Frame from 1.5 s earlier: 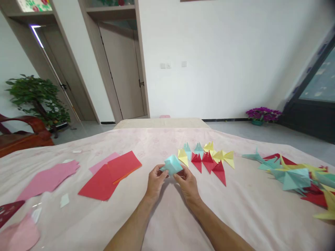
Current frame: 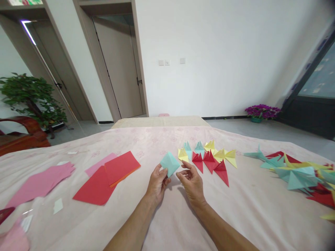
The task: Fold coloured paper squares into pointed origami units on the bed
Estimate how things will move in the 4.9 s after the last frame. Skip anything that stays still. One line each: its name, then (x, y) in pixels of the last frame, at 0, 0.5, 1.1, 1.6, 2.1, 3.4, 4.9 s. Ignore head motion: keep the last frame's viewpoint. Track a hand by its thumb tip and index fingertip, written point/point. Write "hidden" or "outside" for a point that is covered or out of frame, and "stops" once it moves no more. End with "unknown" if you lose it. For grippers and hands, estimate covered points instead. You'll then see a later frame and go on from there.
left hand: (168, 168)/(166, 162) (175, 172)/(168, 165) (177, 173)/(177, 169) (171, 168)/(174, 170) (170, 167)/(171, 168) (169, 167)/(172, 169) (171, 169)/(175, 171)
right hand: (178, 172)/(183, 162) (175, 174)/(175, 169) (177, 177)/(171, 168) (181, 170)/(182, 162) (183, 170)/(183, 161) (180, 173)/(177, 165) (176, 175)/(176, 176)

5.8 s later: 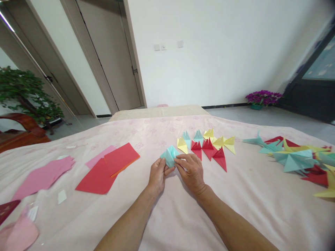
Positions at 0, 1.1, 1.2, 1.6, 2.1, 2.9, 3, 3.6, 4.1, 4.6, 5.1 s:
left hand: (167, 157)/(169, 159) (167, 157)/(169, 159) (167, 157)/(169, 159) (168, 158)/(170, 159) (174, 162)/(172, 156) (178, 165)/(176, 162) (177, 165)/(175, 162) (176, 163)/(176, 162) (173, 160)/(172, 160) (172, 160)/(171, 160) (170, 160)/(164, 159)
right hand: (177, 163)/(174, 160) (176, 163)/(175, 164) (176, 163)/(175, 162) (177, 163)/(174, 157) (177, 162)/(178, 154) (179, 160)/(181, 162) (180, 160)/(180, 162) (177, 161)/(178, 164) (175, 164)/(176, 155) (175, 165)/(177, 161) (181, 159)/(181, 156)

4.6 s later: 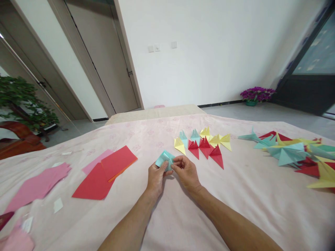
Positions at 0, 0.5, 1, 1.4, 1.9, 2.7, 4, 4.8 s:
light blue origami paper: (165, 160) (171, 154) (171, 156) (169, 156) (167, 156) (166, 154) (168, 155) (168, 157)
left hand: (169, 161)/(168, 160) (167, 161)/(161, 160) (173, 165)/(170, 160) (167, 161)/(168, 158) (162, 159)/(166, 157) (166, 160)/(163, 158) (165, 161)/(166, 161) (162, 161)/(164, 160)
right hand: (172, 165)/(174, 161) (178, 159)/(178, 156) (174, 167)/(167, 161) (173, 168)/(166, 164) (174, 161)/(179, 156) (176, 160)/(176, 155) (179, 157)/(182, 148) (181, 155)/(180, 148)

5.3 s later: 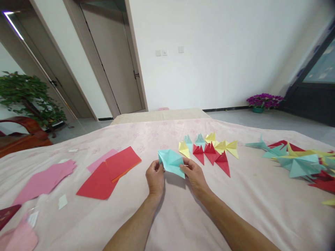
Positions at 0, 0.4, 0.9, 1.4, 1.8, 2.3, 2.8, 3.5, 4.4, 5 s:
light blue origami paper: (172, 162) (179, 171) (179, 167) (172, 160) stops
left hand: (164, 162)/(165, 163) (173, 166)/(173, 167) (176, 166)/(174, 167) (171, 164)/(167, 166) (169, 163)/(167, 166) (168, 164)/(166, 168) (167, 164)/(166, 168) (170, 163)/(166, 167) stops
right hand: (180, 165)/(179, 160) (179, 165)/(180, 168) (182, 162)/(180, 162) (186, 160)/(185, 157) (178, 168)/(175, 160) (175, 167)/(175, 161) (181, 165)/(179, 164) (180, 163)/(180, 159) (176, 166)/(176, 157) (176, 166)/(174, 161)

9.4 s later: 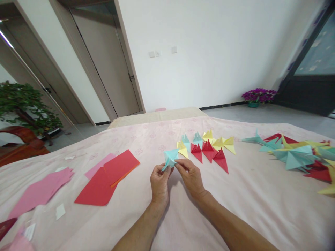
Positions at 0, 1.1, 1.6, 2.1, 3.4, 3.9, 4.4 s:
light blue origami paper: (171, 158) (170, 160) (171, 160) (170, 163) (172, 165) (171, 166) (171, 169)
left hand: (170, 167)/(166, 171) (171, 167)/(167, 172) (173, 166)/(171, 171) (175, 168)/(174, 169) (167, 165)/(166, 162) (167, 165)/(165, 167) (168, 170)/(167, 169)

